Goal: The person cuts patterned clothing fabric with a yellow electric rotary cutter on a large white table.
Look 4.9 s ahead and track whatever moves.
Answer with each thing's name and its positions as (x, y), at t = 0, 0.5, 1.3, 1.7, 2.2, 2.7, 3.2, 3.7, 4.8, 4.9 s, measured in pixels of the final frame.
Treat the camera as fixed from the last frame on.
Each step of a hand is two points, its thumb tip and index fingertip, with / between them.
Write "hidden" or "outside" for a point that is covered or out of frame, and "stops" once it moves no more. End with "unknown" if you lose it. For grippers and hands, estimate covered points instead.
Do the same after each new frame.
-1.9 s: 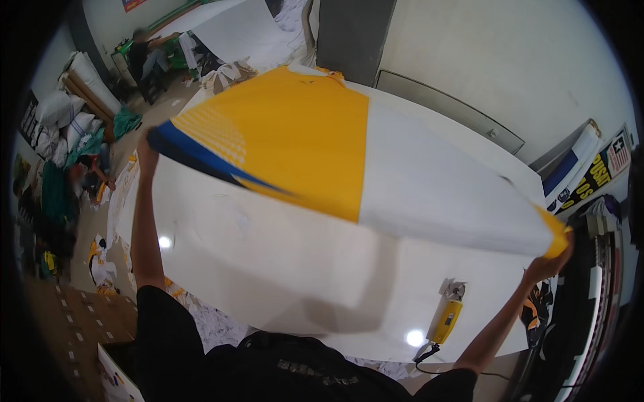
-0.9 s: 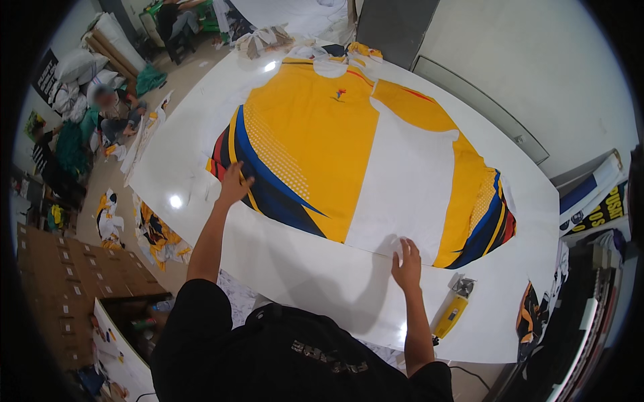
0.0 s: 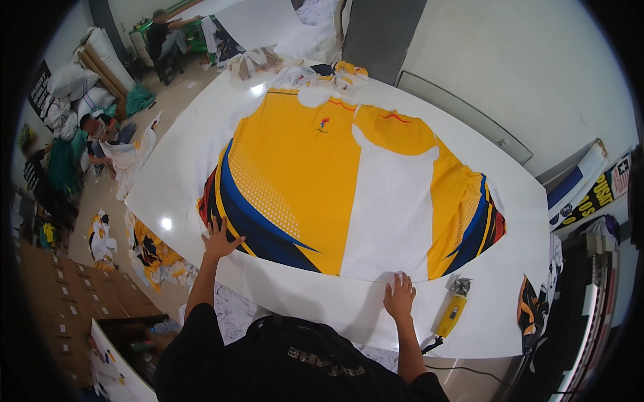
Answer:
yellow patterned jersey fabric: (300, 181) (299, 184) (295, 188) (289, 192) stops
yellow electric rotary cutter: (453, 311) (453, 311) (454, 306) (452, 309) (386, 338) (350, 317) (353, 296) (360, 242) (374, 159) (377, 165)
left hand: (245, 241)/(223, 216) (245, 242)/(222, 218) (234, 243)/(210, 219) (280, 253)/(263, 218) (281, 272)/(271, 232) (279, 273)/(271, 231) unknown
right hand: (388, 287)/(397, 276) (391, 296)/(401, 287) (451, 294)/(469, 290) (454, 309)/(446, 317) (378, 345)/(388, 345) (337, 331)/(357, 324) (342, 311)/(359, 305) (352, 257)/(368, 254) (370, 172)/(386, 168) (374, 179)/(390, 172)

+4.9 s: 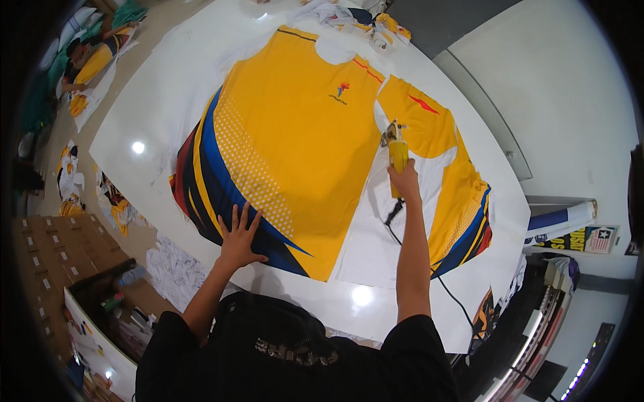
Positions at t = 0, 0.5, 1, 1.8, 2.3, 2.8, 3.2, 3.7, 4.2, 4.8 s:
yellow electric rotary cutter: (397, 153) (410, 167) (407, 168) (408, 168) (399, 175) (401, 169) (400, 157) (397, 150) (389, 136) (387, 114)
left hand: (265, 262)/(260, 212) (270, 244)/(254, 199) (228, 200)/(199, 169) (232, 198)/(200, 176) (225, 169)/(199, 149) (278, 225)/(270, 179) unknown
right hand: (389, 166)/(406, 161) (401, 177)/(417, 165) (398, 180)/(418, 170) (403, 185)/(411, 171) (396, 193)/(410, 184) (400, 187)/(411, 175) (402, 176)/(412, 159) (398, 168)/(409, 151) (385, 153)/(400, 143) (378, 127)/(397, 125)

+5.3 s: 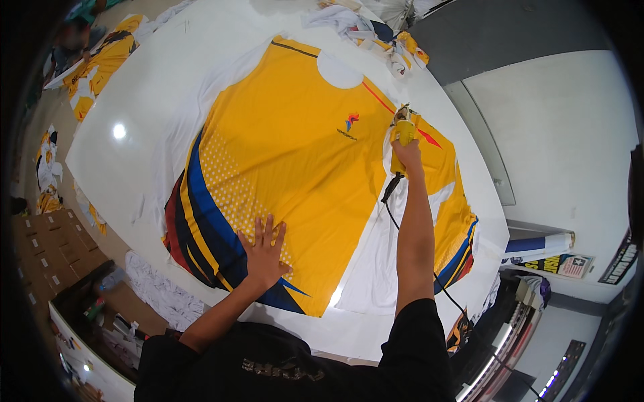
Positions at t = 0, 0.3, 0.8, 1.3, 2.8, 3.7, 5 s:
yellow patterned jersey fabric: (287, 176) (287, 176) (211, 180) (198, 193) stops
yellow electric rotary cutter: (404, 131) (407, 118) (393, 188) (304, 319) (345, 330) (343, 332) (304, 295)
right hand: (393, 141)/(412, 142) (395, 124)/(413, 127) (384, 205)/(401, 199) (296, 335)/(315, 325) (333, 341)/(350, 335) (331, 343)/(347, 337) (291, 312)/(310, 306)

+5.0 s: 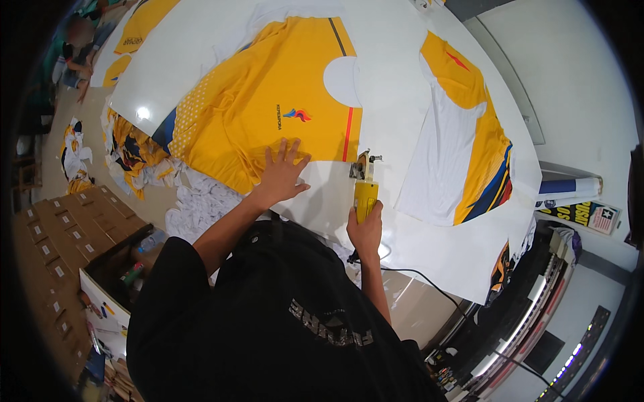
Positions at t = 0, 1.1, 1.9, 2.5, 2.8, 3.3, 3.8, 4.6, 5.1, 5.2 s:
yellow patterned jersey fabric: (262, 103) (253, 118) (251, 122) (251, 128) (253, 129) (312, 47) stops
yellow electric rotary cutter: (365, 192) (371, 151) (365, 98) (335, 15) (336, 36) (432, 167) (361, 197) (363, 158) (367, 137) (367, 134)
left hand: (306, 188)/(308, 157) (281, 208)/(270, 194) (297, 204)/(287, 192) (287, 191)/(278, 185) (230, 91)/(217, 83) (310, 79)/(311, 57) (257, 115)/(259, 81) unknown
right hand: (354, 211)/(371, 205) (365, 171)/(382, 162) (358, 117)/(375, 110) (330, 24)/(341, 25) (334, 46)/(338, 47) (421, 176)/(437, 173) (352, 213)/(371, 204) (353, 176)/(371, 169) (363, 159)/(379, 145) (365, 155)/(380, 140)

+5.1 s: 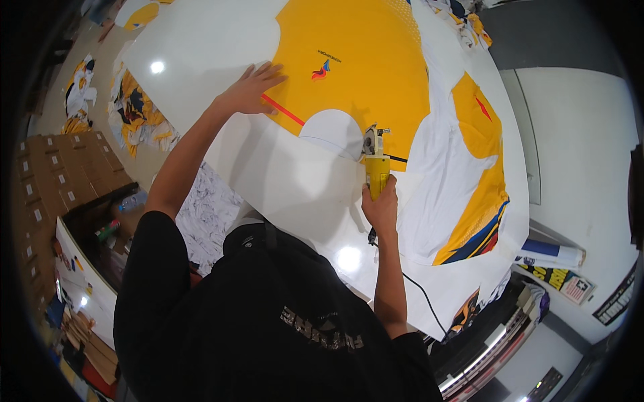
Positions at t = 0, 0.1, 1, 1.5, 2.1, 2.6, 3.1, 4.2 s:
yellow electric rotary cutter: (376, 166) (377, 163) (378, 132) (374, 121) (373, 200) (300, 215) (295, 182) (300, 163)
left hand: (269, 112)/(284, 77) (269, 111)/(284, 77) (271, 112)/(284, 75) (271, 113)/(284, 77) (263, 113)/(266, 92) (260, 119)/(271, 100) (254, 119)/(266, 101) (254, 120)/(267, 102)
right hand: (366, 187)/(386, 177) (369, 184)/(388, 172) (384, 153)/(393, 131) (384, 141)/(390, 114) (381, 221)/(391, 196) (289, 233)/(315, 224) (275, 196)/(304, 197) (278, 173)/(302, 179)

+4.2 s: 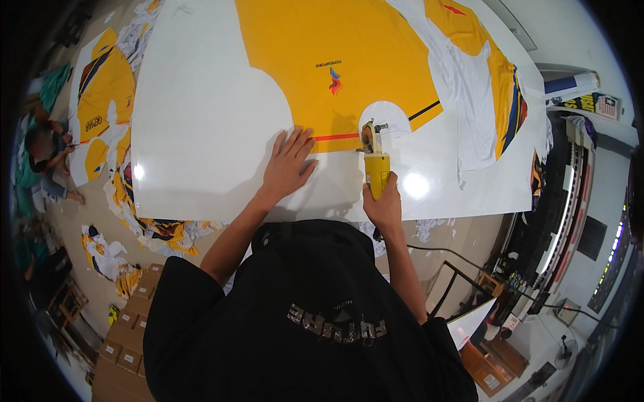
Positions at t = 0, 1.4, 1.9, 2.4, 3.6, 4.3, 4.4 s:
yellow patterned jersey fabric: (330, 50) (330, 50) (330, 50) (330, 50) (327, 41) (310, 72) (308, 69)
yellow electric rotary cutter: (376, 166) (375, 154) (377, 142) (382, 134) (404, 190) (423, 189) (424, 182)
left hand: (314, 163)/(313, 140) (315, 164)/(313, 141) (316, 164)/(314, 143) (316, 165)/(314, 144) (323, 121)/(315, 101) (274, 135)/(251, 105) (311, 130)/(291, 99)
right hand: (368, 186)/(386, 176) (365, 175)/(384, 166) (362, 159)/(382, 157) (367, 148)/(387, 150) (391, 199)/(408, 203) (411, 204)/(426, 200) (414, 197)/(429, 191)

